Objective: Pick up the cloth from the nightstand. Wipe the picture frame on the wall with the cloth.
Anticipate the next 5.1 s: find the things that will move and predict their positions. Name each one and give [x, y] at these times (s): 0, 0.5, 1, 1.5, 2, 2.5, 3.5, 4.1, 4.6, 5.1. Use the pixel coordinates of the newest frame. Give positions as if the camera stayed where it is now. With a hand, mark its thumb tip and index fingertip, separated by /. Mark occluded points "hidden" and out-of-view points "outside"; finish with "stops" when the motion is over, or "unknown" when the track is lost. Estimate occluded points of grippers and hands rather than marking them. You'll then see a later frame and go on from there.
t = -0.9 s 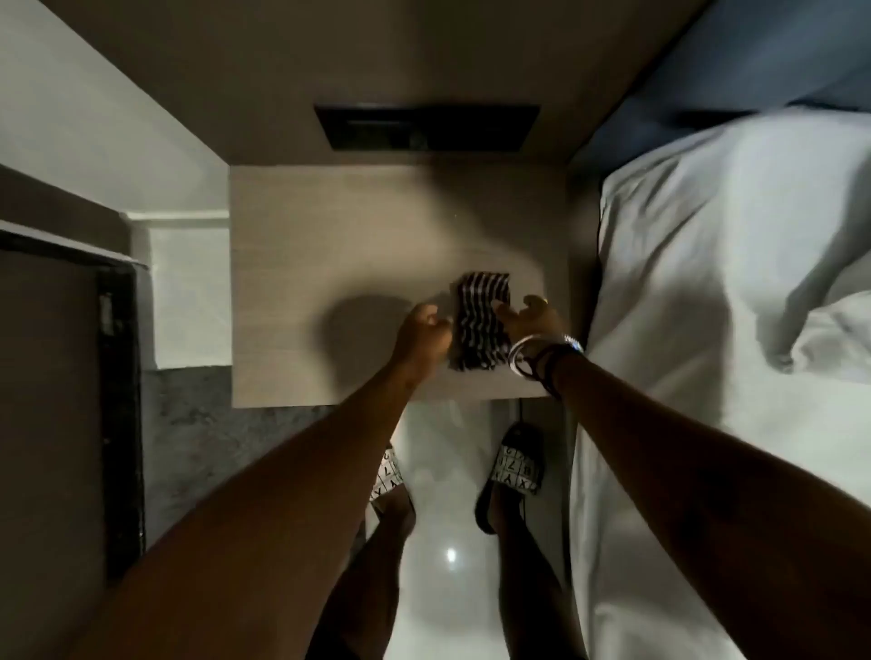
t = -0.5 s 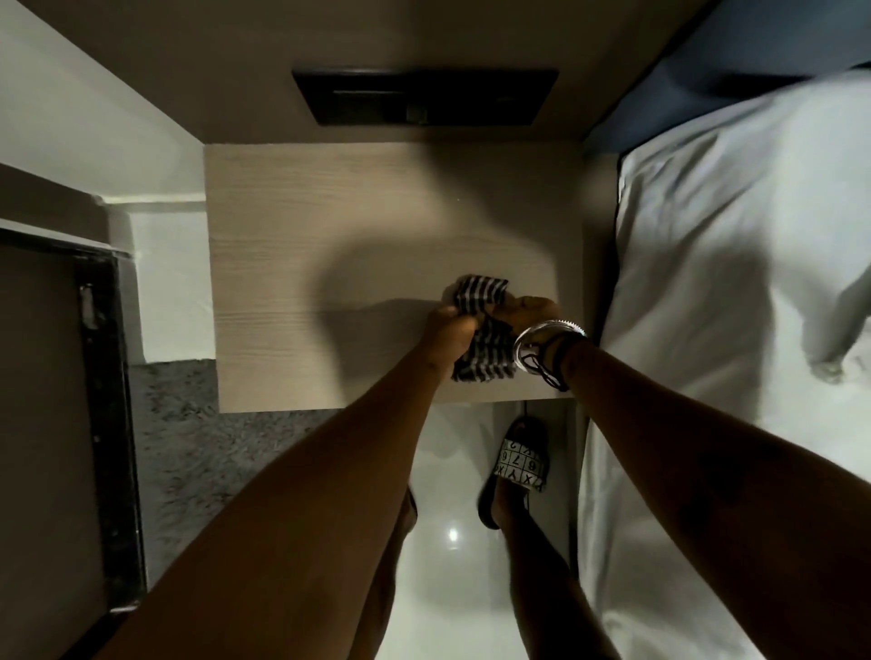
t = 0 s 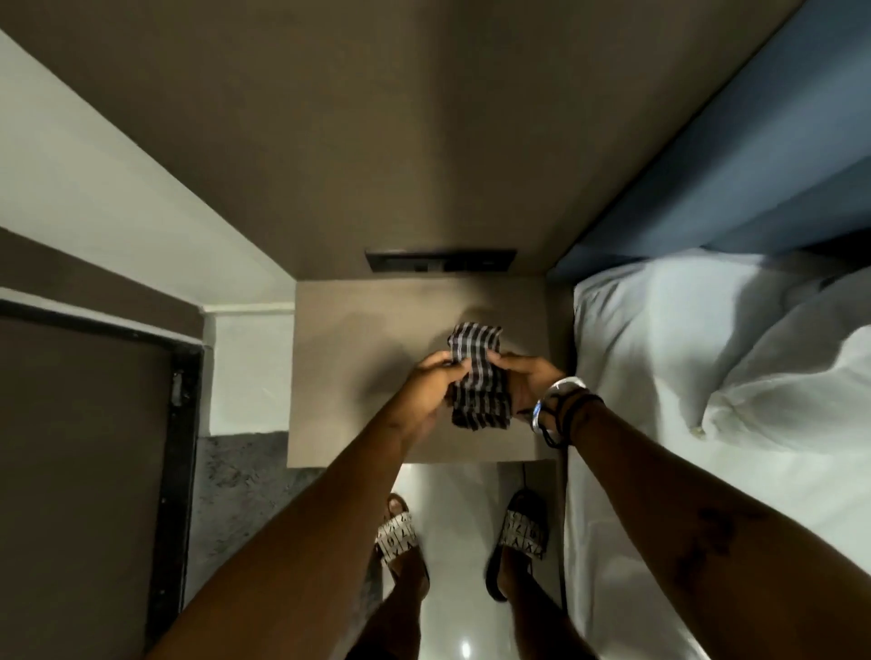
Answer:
black and white checkered cloth: [479, 376] [674, 172] hidden hidden hidden hidden hidden hidden hidden hidden
left hand: [470, 369]/[475, 364] [634, 89]/[651, 127] unknown
right hand: [487, 360]/[468, 362] [714, 147]/[653, 124] unknown

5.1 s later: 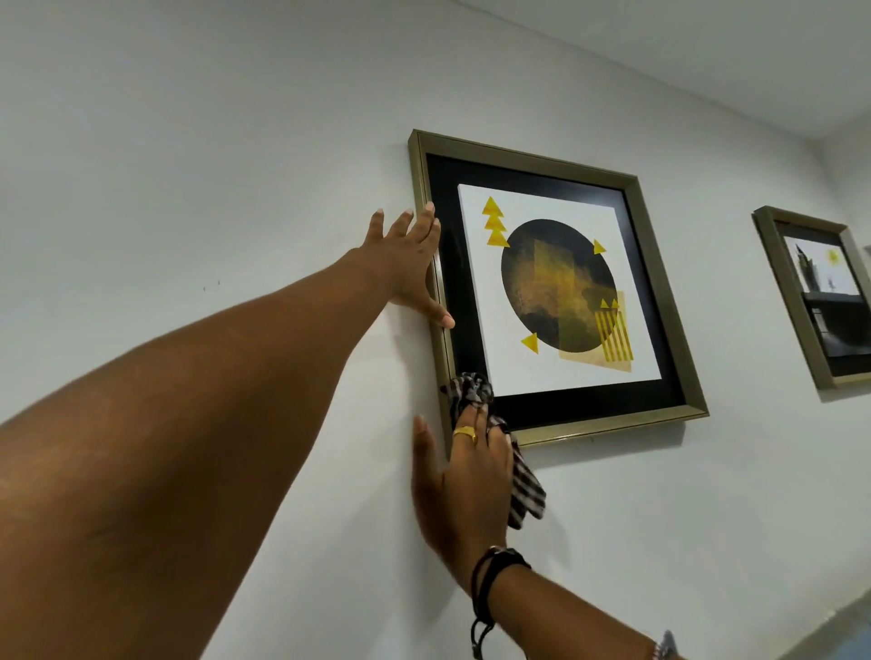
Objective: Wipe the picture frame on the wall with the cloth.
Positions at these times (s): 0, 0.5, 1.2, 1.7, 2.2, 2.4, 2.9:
black and white checkered cloth: [501, 435] [486, 345] [456, 239] [489, 375] [555, 407] [616, 397] [560, 509]
left hand: [452, 326]/[438, 217] [438, 308]/[440, 216] [430, 303]/[438, 214] [443, 318]/[441, 225] [441, 313]/[435, 220] [440, 314]/[435, 220] [382, 469]/[364, 438]
right hand: [422, 424]/[469, 398] [413, 350]/[463, 318] [415, 298]/[444, 225] [432, 431]/[466, 367] [544, 449]/[558, 410] [588, 412]/[607, 417] [574, 475]/[564, 475]

